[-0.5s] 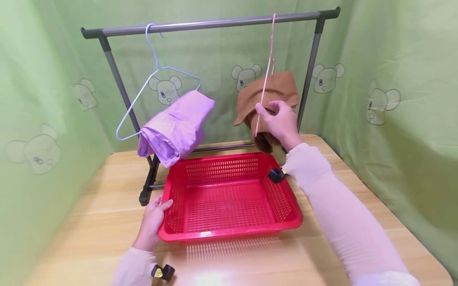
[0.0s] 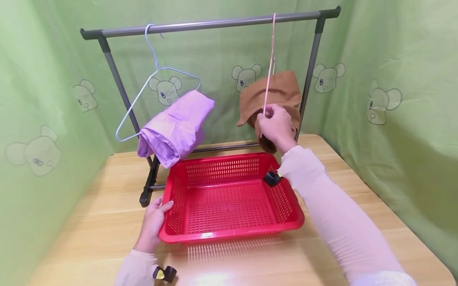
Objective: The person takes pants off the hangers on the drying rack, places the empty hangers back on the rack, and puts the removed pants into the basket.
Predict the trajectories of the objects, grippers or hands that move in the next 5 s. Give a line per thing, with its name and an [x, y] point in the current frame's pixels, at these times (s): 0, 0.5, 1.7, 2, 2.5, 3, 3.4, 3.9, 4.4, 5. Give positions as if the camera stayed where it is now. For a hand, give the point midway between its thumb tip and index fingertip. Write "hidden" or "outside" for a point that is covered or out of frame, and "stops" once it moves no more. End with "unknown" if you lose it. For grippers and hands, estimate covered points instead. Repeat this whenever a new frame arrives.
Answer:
pink hanger: [271, 65] [270, 63] [274, 63] [274, 61] [275, 58] [275, 56] [277, 52] [275, 54] [275, 56] [270, 63]
brown pants: [269, 102] [264, 105] [262, 106] [262, 105] [261, 104] [262, 102] [263, 100] [261, 103] [260, 107] [257, 114]
right hand: [273, 112] [276, 107] [279, 105] [281, 104] [283, 104] [284, 103] [285, 102] [287, 105] [287, 109] [286, 115]

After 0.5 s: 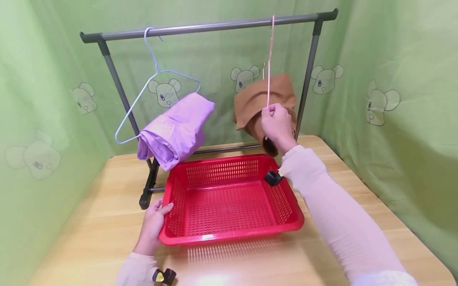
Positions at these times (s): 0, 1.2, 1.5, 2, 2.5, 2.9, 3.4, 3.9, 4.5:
pink hanger: [269, 65] [272, 66] [273, 63] [273, 61] [274, 58] [275, 54] [274, 56] [273, 59] [269, 66]
brown pants: [263, 106] [261, 108] [261, 107] [260, 106] [261, 104] [262, 102] [260, 105] [259, 109] [256, 116]
right hand: [275, 109] [278, 107] [280, 105] [282, 105] [283, 104] [284, 104] [286, 106] [286, 110] [285, 117]

